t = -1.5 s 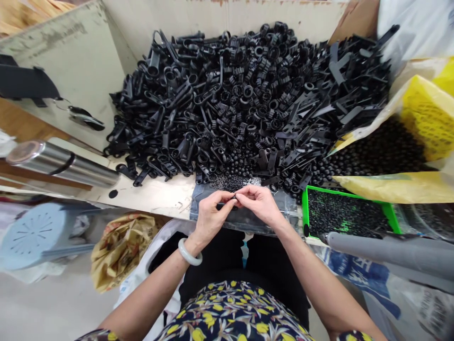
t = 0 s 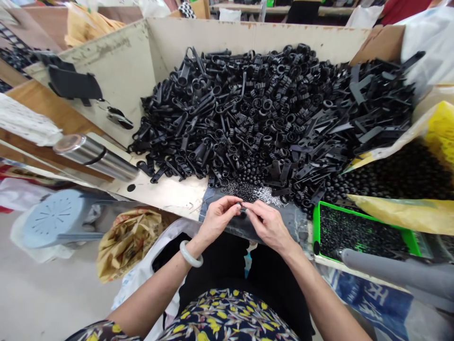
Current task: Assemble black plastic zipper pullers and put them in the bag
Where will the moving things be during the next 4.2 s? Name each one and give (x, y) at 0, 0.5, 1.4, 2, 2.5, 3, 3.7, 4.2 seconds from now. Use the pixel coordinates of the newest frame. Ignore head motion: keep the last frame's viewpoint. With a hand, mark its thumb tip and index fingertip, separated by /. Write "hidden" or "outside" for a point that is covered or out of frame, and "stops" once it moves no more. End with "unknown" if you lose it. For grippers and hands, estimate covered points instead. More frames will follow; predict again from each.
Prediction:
small round black plastic cap: (241, 204) (241, 204) (238, 199) (237, 198) (240, 197) (238, 196) (233, 216) (233, 219)
left hand: (241, 206)/(242, 201) (242, 206)/(243, 203) (238, 201)/(239, 197) (239, 201)/(238, 196) (240, 201)/(239, 195) (243, 201)/(237, 191) (233, 219)/(234, 210) (232, 220)/(235, 218)
right hand: (248, 211)/(240, 206) (247, 210)/(242, 212) (243, 205)/(236, 204) (241, 203)/(232, 200) (243, 202)/(235, 206) (273, 206)/(269, 193) (291, 217)/(290, 200) (281, 225)/(277, 216)

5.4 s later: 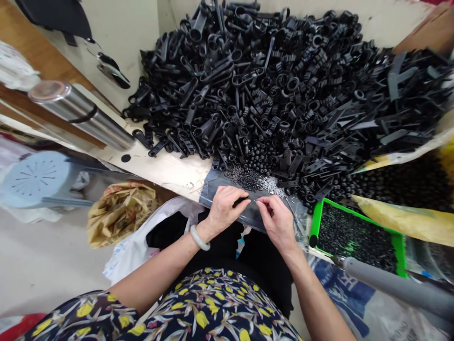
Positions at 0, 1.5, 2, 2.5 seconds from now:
grey electric screwdriver: (401, 289) (431, 298) (368, 242) (308, 187)
right hand: (259, 203)/(257, 204) (367, 284)/(385, 259) unknown

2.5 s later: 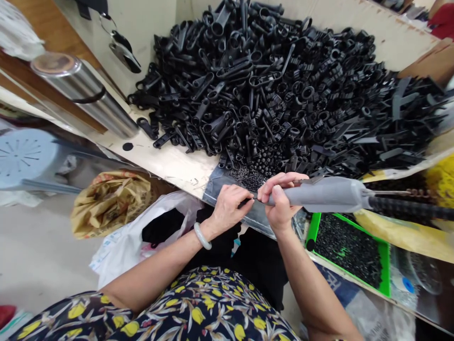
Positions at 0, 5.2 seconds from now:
left hand: (254, 200)/(252, 203) (173, 139)/(168, 127)

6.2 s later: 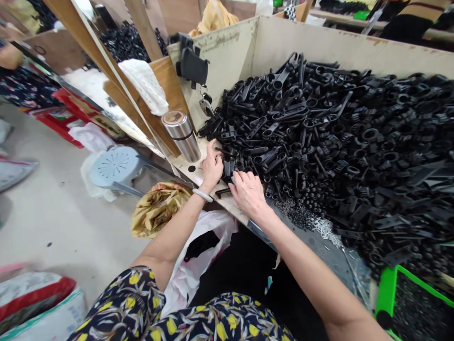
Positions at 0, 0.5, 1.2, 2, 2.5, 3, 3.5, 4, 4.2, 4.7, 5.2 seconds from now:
black ring-ended zipper puller: hidden hidden hidden hidden hidden (254, 196) (266, 226) (265, 224) (274, 218) (283, 229) (280, 238)
bunch of black zipper pullers: (228, 172) (232, 182) (233, 179) (229, 179) (230, 176) (234, 182) stops
left hand: (217, 158)/(214, 140) (227, 160)/(229, 145) (224, 163)/(230, 155) (247, 200)/(247, 197) (250, 203)/(245, 195) (260, 202)/(256, 190) (279, 240)/(273, 218) (274, 232)/(271, 220) (280, 221)/(279, 217) (304, 232)/(296, 235) (303, 239)/(294, 243)
right hand: (231, 184)/(233, 173) (240, 193)/(240, 181) (246, 195)/(242, 186) (277, 219)/(274, 217) (304, 242)/(299, 239) (300, 233)/(295, 231) (295, 230)/(292, 229) (298, 233)/(292, 232) (299, 234)/(294, 233) (308, 236)/(303, 235) (302, 240)/(297, 240)

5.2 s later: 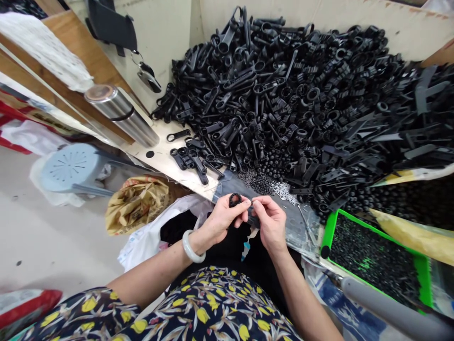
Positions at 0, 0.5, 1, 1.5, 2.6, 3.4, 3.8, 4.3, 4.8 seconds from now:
black ring-ended zipper puller: (236, 204) (236, 205) (242, 212) (242, 206) (240, 191) (237, 200) (236, 204) (240, 208) (250, 218)
left hand: (253, 201)/(250, 206) (254, 202)/(251, 208) (260, 208)/(256, 211) (254, 204)/(257, 198) (239, 193)/(241, 192) (257, 201)/(253, 205) (255, 203)/(252, 209) (259, 209)/(256, 211) (262, 220)/(262, 216)
right hand: (256, 202)/(253, 203) (256, 208)/(253, 204) (261, 211)/(257, 212) (273, 202)/(271, 201) (266, 204)/(262, 205) (261, 204)/(256, 204) (258, 209)/(252, 208) (261, 211)/(256, 211) (274, 214)/(267, 213)

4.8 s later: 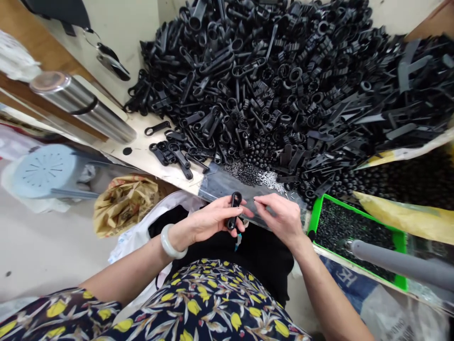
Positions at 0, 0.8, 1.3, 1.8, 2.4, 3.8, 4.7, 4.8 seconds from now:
black ring-ended zipper puller: (233, 210) (233, 213) (236, 206) (237, 206) (234, 205) (235, 199) (230, 198) (229, 196)
flat black plastic clip: hidden hidden hidden hidden hidden (283, 179) (244, 194) (241, 204)
left hand: (245, 212)/(247, 207) (245, 220)/(242, 216) (239, 214)/(238, 220) (237, 214)/(237, 220) (238, 214)/(234, 216) (247, 196)/(248, 193) (236, 200)/(239, 183) (238, 200)/(238, 186)
right hand: (258, 204)/(252, 203) (247, 212)/(240, 208) (243, 212)/(240, 216) (242, 211)/(241, 216) (246, 210)/(244, 216) (294, 182)/(288, 179) (252, 202)/(254, 194) (245, 206)/(245, 202)

